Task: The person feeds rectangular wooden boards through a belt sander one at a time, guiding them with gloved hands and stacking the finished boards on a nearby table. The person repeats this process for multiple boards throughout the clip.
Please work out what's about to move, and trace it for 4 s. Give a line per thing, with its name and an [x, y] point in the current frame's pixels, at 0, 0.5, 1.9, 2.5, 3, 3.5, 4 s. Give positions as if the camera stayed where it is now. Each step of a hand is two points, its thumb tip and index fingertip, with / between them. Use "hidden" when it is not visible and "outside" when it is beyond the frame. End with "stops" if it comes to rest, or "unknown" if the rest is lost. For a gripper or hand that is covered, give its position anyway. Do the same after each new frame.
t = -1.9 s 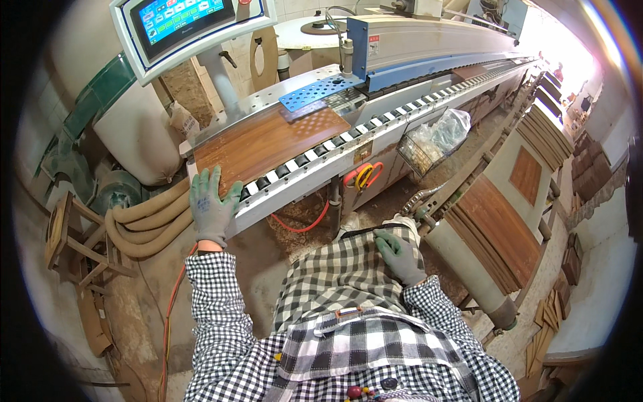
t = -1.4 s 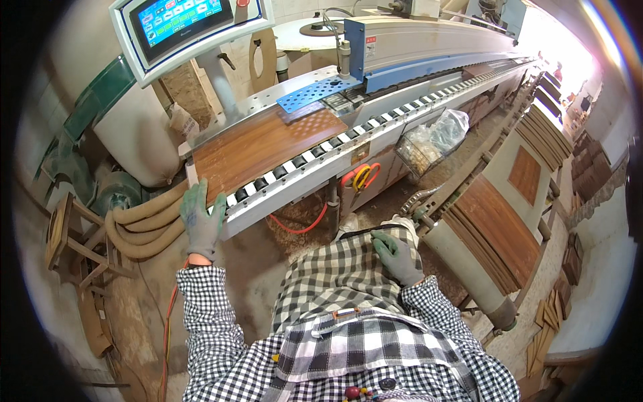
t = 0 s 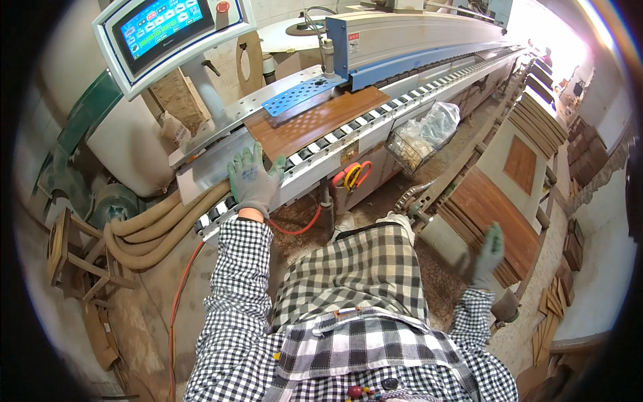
brown wooden board: [320, 118] [424, 70] [424, 70] [424, 70] [424, 70] [424, 70] hidden
brown wooden board: [498, 218] [499, 216] [277, 175] [255, 152] [255, 149] [255, 149] [262, 147]
left hand: [282, 159]/[256, 144] [281, 159]/[258, 147] [243, 229]/[225, 203] [227, 196]/[207, 179] [225, 197]/[206, 180] [217, 203]/[195, 186] [223, 196]/[203, 181]
right hand: [491, 232]/[495, 224] [529, 262]/[524, 264] [375, 166]/[357, 164] [373, 235]/[368, 229] [365, 242]/[363, 232] stops

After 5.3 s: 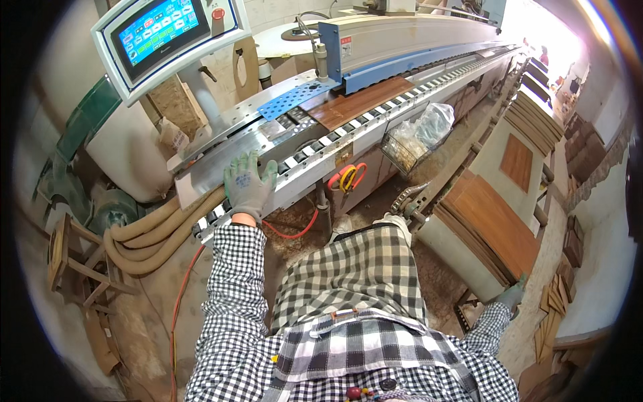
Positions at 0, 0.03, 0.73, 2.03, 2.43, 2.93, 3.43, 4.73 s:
brown wooden board: [498, 226] [500, 228] [427, 184] [250, 152] [264, 147] [255, 156] [251, 153] [415, 69]
left hand: [273, 165]/[252, 153] [274, 165]/[253, 152] [276, 197]/[258, 164] [216, 203]/[201, 185] [211, 201]/[198, 184] [206, 211]/[190, 192] [212, 207]/[193, 190] [273, 164]/[251, 151]
right hand: [526, 270]/[520, 278] [527, 276]/[521, 283] [482, 242]/[487, 228] [368, 241]/[369, 230] [367, 242]/[369, 229] [367, 242]/[368, 230] [370, 241]/[372, 228] [522, 262]/[516, 270]

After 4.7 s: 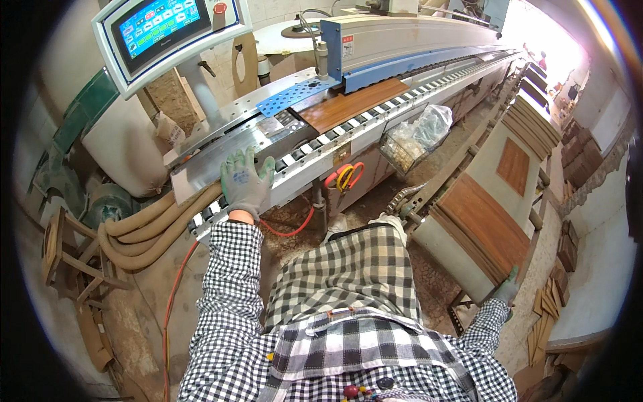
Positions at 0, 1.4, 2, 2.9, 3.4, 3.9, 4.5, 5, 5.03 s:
brown wooden board: [486, 221] [271, 176] [249, 154] [248, 151] [253, 148] [290, 129] [379, 94] stops
brown wooden board: hidden [484, 223] [484, 223] [484, 223] [484, 223] [484, 223] [484, 219] [492, 237] [492, 238]
left hand: [271, 161]/[249, 147] [226, 231]/[209, 206] [217, 200]/[197, 182] [207, 206]/[188, 188] [212, 200]/[193, 184] [260, 167]/[236, 154] [271, 161]/[248, 148] stops
right hand: [518, 265]/[511, 274] [365, 162]/[343, 167] [387, 232]/[381, 225] [374, 239]/[373, 229] [372, 240]/[372, 229] [380, 237]/[377, 228] [516, 261]/[523, 270] [516, 285]/[507, 296] [515, 287]/[508, 296]

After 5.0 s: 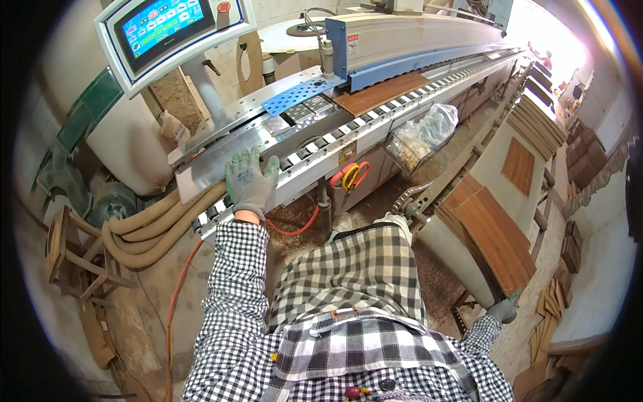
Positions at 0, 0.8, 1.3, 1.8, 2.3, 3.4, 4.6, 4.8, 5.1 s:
brown wooden board: [496, 238] [351, 177] [251, 160] [250, 151] [250, 149] [263, 141] [374, 96] stops
brown wooden board: hidden [487, 224] [487, 224] [487, 224] [487, 224] [487, 224] [486, 222] [494, 231] [494, 241]
left hand: [275, 161]/[254, 148] [276, 225]/[260, 189] [225, 208]/[206, 188] [223, 198]/[203, 181] [221, 199]/[202, 181] [229, 192]/[209, 176] [278, 159]/[257, 146] stops
right hand: [519, 288]/[511, 296] [433, 205]/[434, 189] [382, 170]/[359, 175] [367, 248]/[369, 237] [367, 249]/[369, 237] [367, 249]/[368, 238] [516, 264]/[511, 272] [521, 278]/[514, 280] [517, 293]/[515, 293]

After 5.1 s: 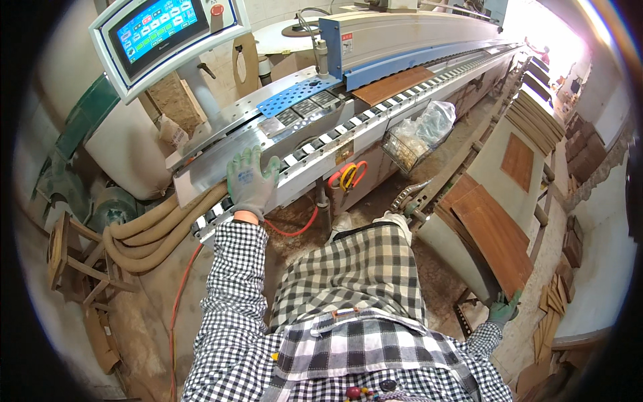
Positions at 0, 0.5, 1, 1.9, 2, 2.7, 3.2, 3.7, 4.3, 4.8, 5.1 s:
brown wooden board: [494, 238] [390, 180] [245, 170] [239, 155] [241, 155] [243, 153] [275, 135] [317, 112] [383, 79] stops
brown wooden board: hidden [478, 229] [478, 229] [478, 229] [478, 229] [478, 229] [478, 229] [487, 220] [491, 230] [430, 187] [309, 176]
left hand: [276, 161]/[256, 147] [282, 216]/[263, 177] [226, 218]/[211, 197] [219, 201]/[198, 184] [217, 203]/[194, 186] [215, 203]/[198, 187] [254, 174]/[236, 157] [285, 154]/[261, 139] [282, 156]/[260, 141] [284, 197]/[264, 162] [270, 231]/[252, 194]
right hand: [518, 291]/[516, 291] [457, 233]/[465, 211] [373, 155]/[348, 159] [370, 246]/[370, 235] [369, 247]/[370, 236] [369, 246]/[370, 236] [397, 233]/[398, 224] [512, 258]/[524, 264] [523, 280]/[516, 285] [479, 254]/[488, 234] [411, 201]/[412, 175]

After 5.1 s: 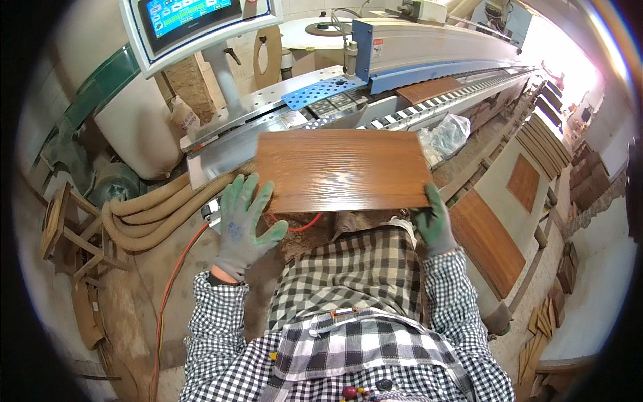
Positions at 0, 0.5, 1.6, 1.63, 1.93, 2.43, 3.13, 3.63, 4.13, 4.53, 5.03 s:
brown wooden board: [343, 170] [264, 151] [275, 143] [276, 143] [277, 142] [281, 142] [341, 119] [429, 95] stops
brown wooden board: [488, 239] [488, 239] [488, 239] [488, 239] [488, 239] [488, 239] [488, 239] [484, 237] [492, 248] [465, 220] [302, 172]
left hand: [282, 222]/[269, 183] [236, 195]/[220, 173] [232, 187]/[213, 166] [230, 187]/[211, 167] [226, 190]/[206, 170] [226, 188]/[206, 170] [289, 154]/[264, 139] [299, 150]/[278, 135] [299, 151]/[279, 135] [290, 156]/[277, 131] [264, 222]/[249, 189]
right hand: [421, 208]/[425, 182] [384, 185]/[365, 186] [373, 249]/[375, 237] [373, 249]/[375, 238] [373, 249]/[375, 238] [372, 249]/[375, 238] [429, 236]/[430, 229] [509, 283]/[510, 297] [519, 296]/[511, 296] [495, 288]/[506, 272] [392, 181]/[380, 170]

